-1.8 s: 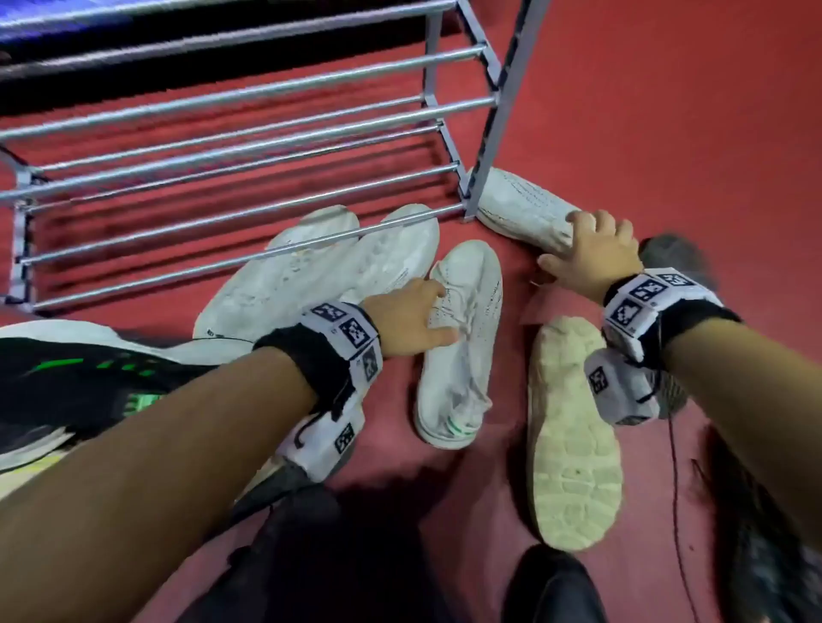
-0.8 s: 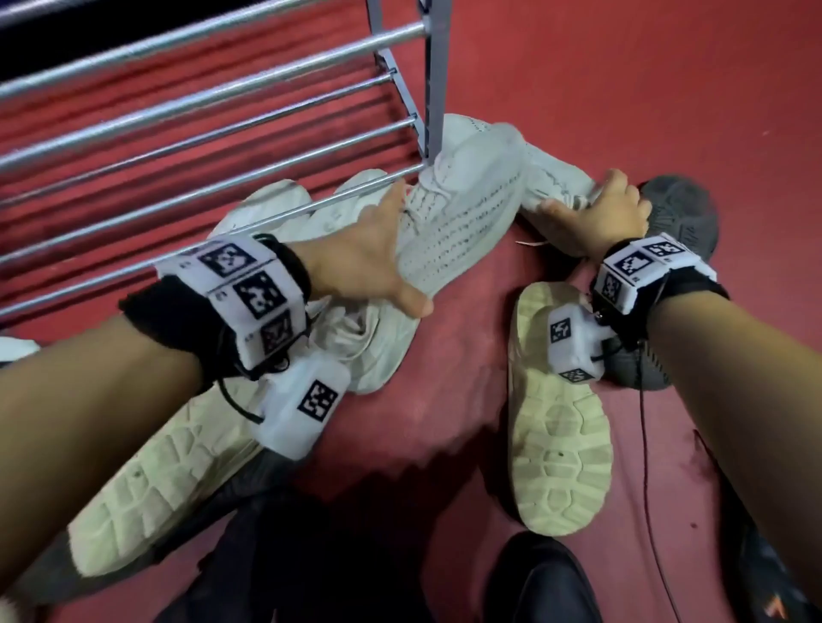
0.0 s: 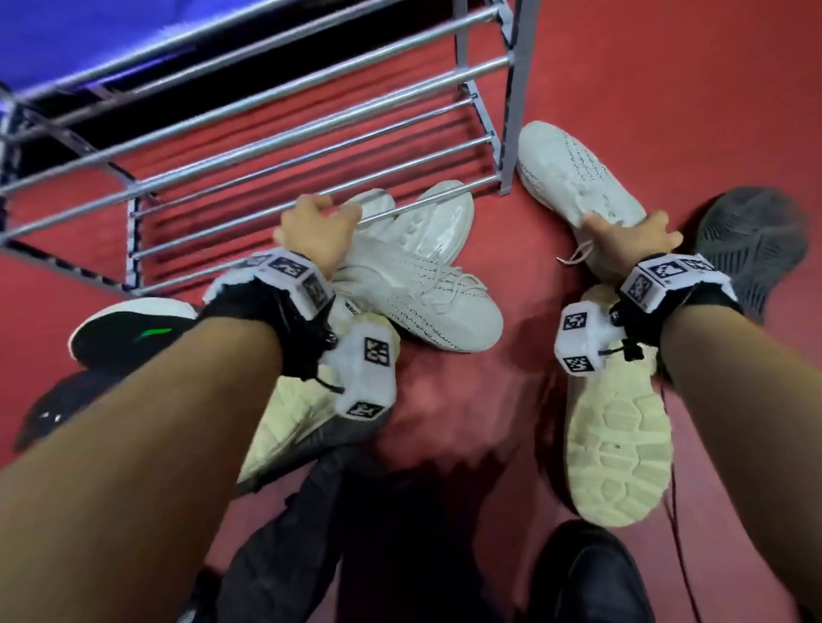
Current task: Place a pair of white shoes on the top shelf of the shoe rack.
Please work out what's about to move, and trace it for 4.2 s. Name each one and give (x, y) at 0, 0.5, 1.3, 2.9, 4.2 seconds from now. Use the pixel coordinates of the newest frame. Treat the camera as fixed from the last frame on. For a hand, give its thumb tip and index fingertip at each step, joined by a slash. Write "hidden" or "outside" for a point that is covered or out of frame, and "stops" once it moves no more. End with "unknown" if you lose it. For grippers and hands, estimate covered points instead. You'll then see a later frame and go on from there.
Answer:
white knit sneaker: (405, 289) (402, 286) (368, 265) outside outside
white knit sneaker with green tag: (581, 190) (577, 199) (562, 181) outside outside
left hand: (355, 200)/(334, 201) (409, 258)/(363, 305) (356, 253)/(362, 268) outside outside
right hand: (584, 217)/(648, 222) (575, 226)/(642, 235) (579, 192)/(585, 192) unknown

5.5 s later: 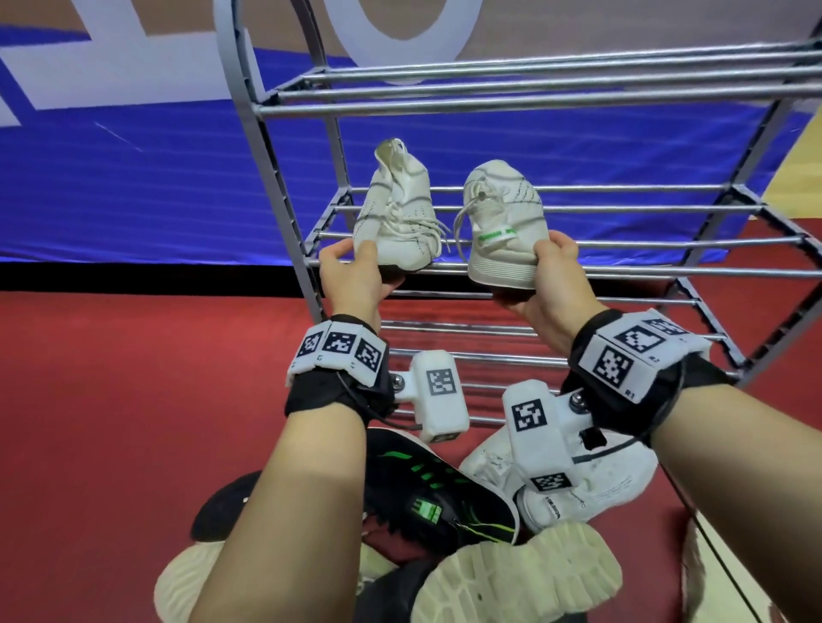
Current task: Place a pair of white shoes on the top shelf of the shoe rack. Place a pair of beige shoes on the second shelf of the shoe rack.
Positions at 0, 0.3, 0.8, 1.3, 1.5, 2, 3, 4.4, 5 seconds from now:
cream mesh sneaker with gray trim: (516, 581) (516, 581) (516, 581) (516, 581) (516, 581) (516, 581) (479, 552) (468, 527) (468, 527)
beige sneaker with lime accent: (186, 584) (186, 584) (186, 584) (186, 584) (186, 584) (186, 584) (186, 584) outside (177, 618)
beige sneaker with lime accent: (375, 565) (375, 565) (375, 565) (375, 565) (375, 565) (375, 565) (375, 565) (324, 570) (335, 576)
left hand: (370, 242)/(359, 241) (359, 245)/(352, 240) (346, 258)/(360, 266) (311, 423)/(317, 432) (298, 453)/(297, 464) (354, 508)/(307, 526) (374, 607)/(368, 539) (202, 565)/(208, 590) outside/(230, 577)
right hand: (531, 251)/(531, 230) (533, 249)/(530, 231) (542, 279)/(543, 284) (451, 434)/(456, 448) (447, 448)/(458, 453) (445, 536)/(465, 472) (459, 595)/(434, 500) (345, 570)/(368, 540) (355, 555)/(363, 543)

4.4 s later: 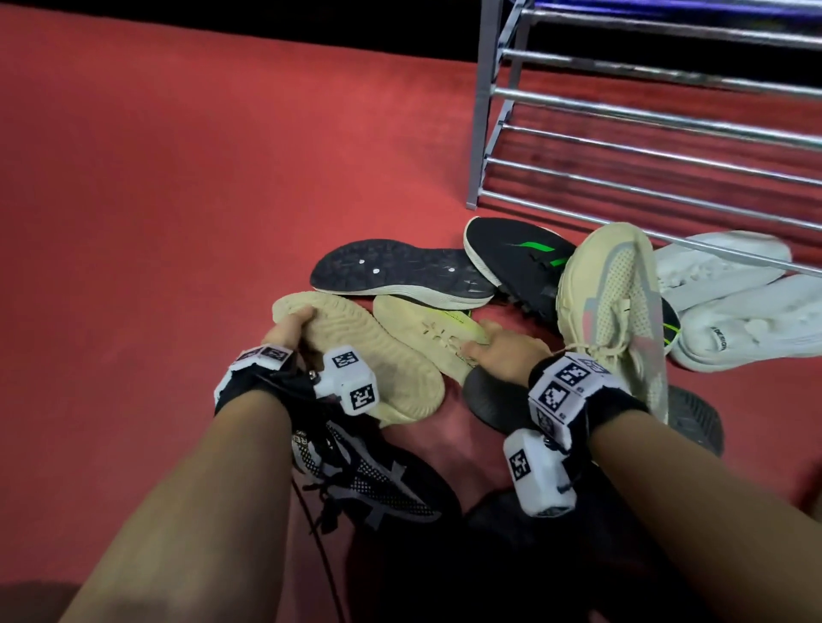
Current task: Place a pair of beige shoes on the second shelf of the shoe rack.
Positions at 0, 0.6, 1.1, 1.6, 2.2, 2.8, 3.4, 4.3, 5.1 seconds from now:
beige sneaker with lime accent: (362, 355) (352, 306) (354, 336) (354, 328) (358, 307) (288, 251) (636, 93) (639, 37) (610, 52)
beige sneaker with lime accent: (439, 337) (452, 343) (454, 341) (455, 347) (452, 361) (498, 274) outside (744, 74) (754, 83)
left hand: (323, 307)/(327, 329) (342, 359)/(354, 319) (340, 297)/(306, 346) (363, 306)/(308, 349) (401, 301)/(316, 298) (361, 228)/(222, 227) (653, 130)/(396, 50) (614, 59)/outside (560, 142)/(560, 83)
right hand: (461, 341)/(480, 325) (473, 331)/(476, 325) (461, 318)/(473, 333) (463, 339)/(468, 328) (474, 348)/(479, 343) (531, 304)/(537, 269) outside (802, 50)/(790, 55) (810, 88)/(770, 105)

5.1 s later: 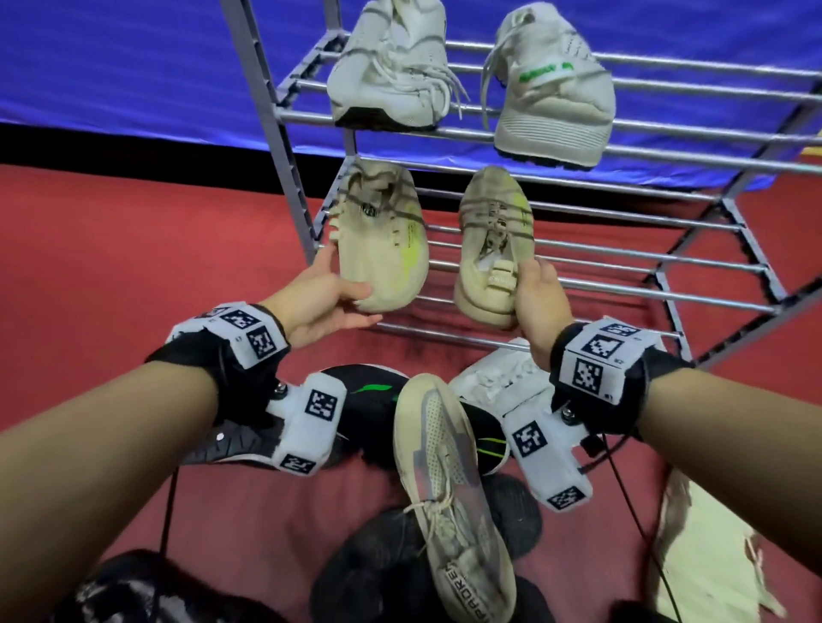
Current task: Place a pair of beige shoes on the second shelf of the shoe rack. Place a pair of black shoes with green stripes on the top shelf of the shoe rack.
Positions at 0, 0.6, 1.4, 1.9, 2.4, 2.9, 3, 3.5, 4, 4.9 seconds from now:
beige sneaker with lime accent: (380, 235) (364, 200) (383, 201) (386, 211) stops
beige sneaker with lime accent: (495, 247) (480, 220) stops
black sneaker with green stripes: (238, 443) (238, 443) (238, 443) (238, 443) (238, 443) (245, 433) (248, 433) (239, 432) (225, 406) (228, 402)
black sneaker with green stripes: (385, 414) (385, 414) (385, 414) (385, 414) (385, 414) (385, 414) (385, 414) (385, 414) (385, 414) (376, 437)
left hand: (368, 292)/(364, 245) (340, 239)/(345, 203) (350, 238)/(349, 213) (311, 277)/(318, 269) (213, 420)/(219, 427) (161, 594)/(159, 566) (161, 580)/(155, 548) (160, 566)/(157, 559) (151, 503)/(133, 486) (257, 435)/(208, 428)
right hand: (527, 252)/(517, 256) (513, 235)/(495, 242) (507, 227)/(492, 235) (458, 295)/(464, 282) (290, 464)/(296, 455) (262, 434)/(274, 395) (270, 431)/(285, 387) (246, 447)/(250, 396) (295, 389)/(285, 397) (343, 406)/(356, 399)

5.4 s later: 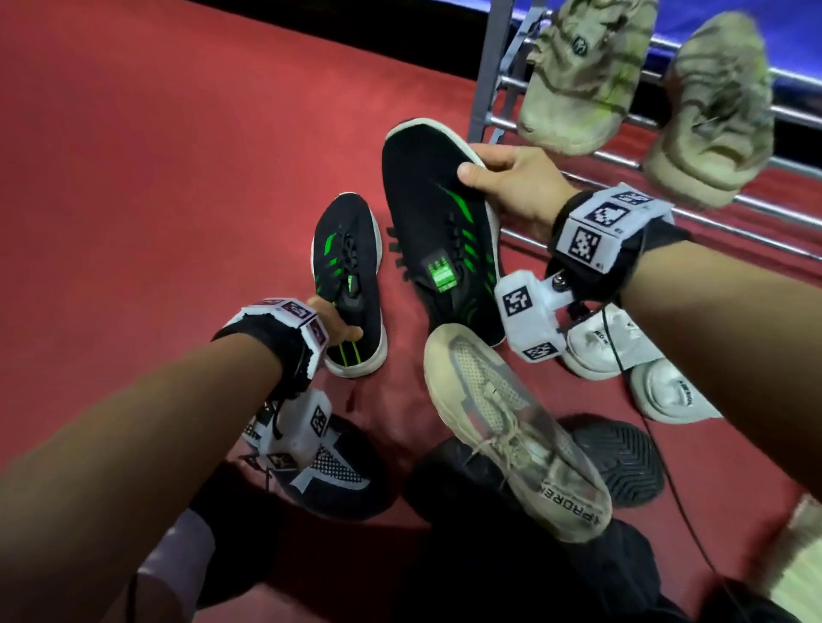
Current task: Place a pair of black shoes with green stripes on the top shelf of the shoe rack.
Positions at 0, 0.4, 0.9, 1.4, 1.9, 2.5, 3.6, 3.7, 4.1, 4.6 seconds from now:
black sneaker with green stripes: (348, 283) (347, 283) (350, 278) (299, 248) (238, 157) hidden hidden hidden outside hidden
black sneaker with green stripes: (443, 231) (408, 241) (425, 237) (401, 246) (410, 92) hidden hidden hidden hidden hidden
left hand: (361, 327)/(325, 315) (381, 336)/(316, 323) (387, 353)/(313, 308) (298, 289)/(282, 253) (158, 130)/(145, 83) unknown
right hand: (459, 174)/(454, 152) (409, 193)/(405, 175) (427, 196)/(424, 176) (407, 204)/(402, 185) outside unknown

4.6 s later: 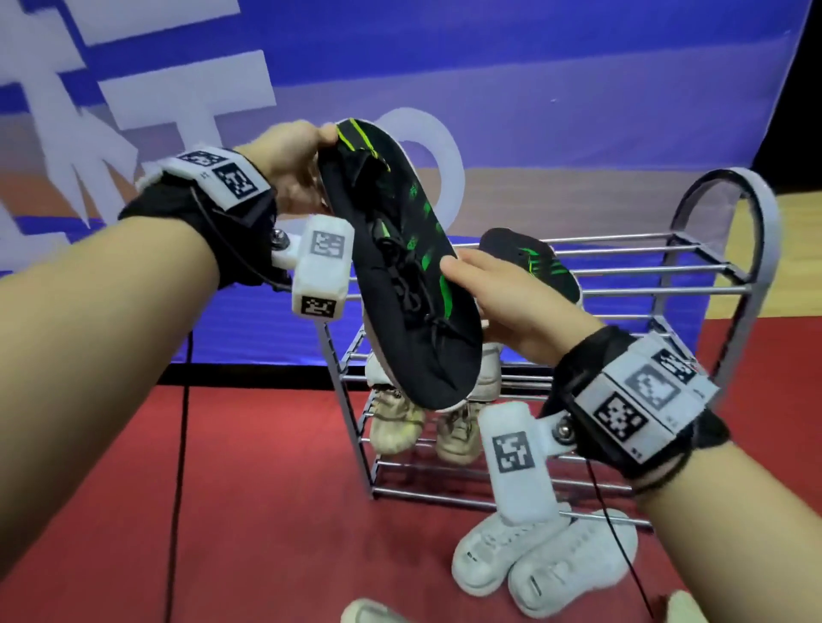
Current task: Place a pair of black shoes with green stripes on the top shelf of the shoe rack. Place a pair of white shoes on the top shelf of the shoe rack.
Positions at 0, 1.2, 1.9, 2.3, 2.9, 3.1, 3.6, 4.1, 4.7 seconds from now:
black sneaker with green stripes: (398, 263) (394, 273) (380, 271) (388, 263) (387, 262) (386, 262) (386, 262) hidden hidden
black sneaker with green stripes: (529, 265) (520, 281) (498, 259) (473, 260) (468, 263) (473, 264) (473, 264) hidden hidden
left hand: (335, 138)/(351, 144) (366, 295)/(373, 275) (376, 291)/(380, 287) (376, 283)/(377, 271) (368, 275)/(363, 271) (365, 290)/(350, 285) (477, 428)/(479, 431) (454, 516)/(452, 524) (523, 584)/(516, 602)
right hand: (436, 267)/(421, 267) (545, 254)/(534, 244) (517, 268)/(503, 268) (494, 271)/(491, 273) (497, 256)/(493, 270) (529, 266)/(538, 271) (592, 377)/(601, 387) (530, 546)/(534, 537) (483, 542)/(473, 530)

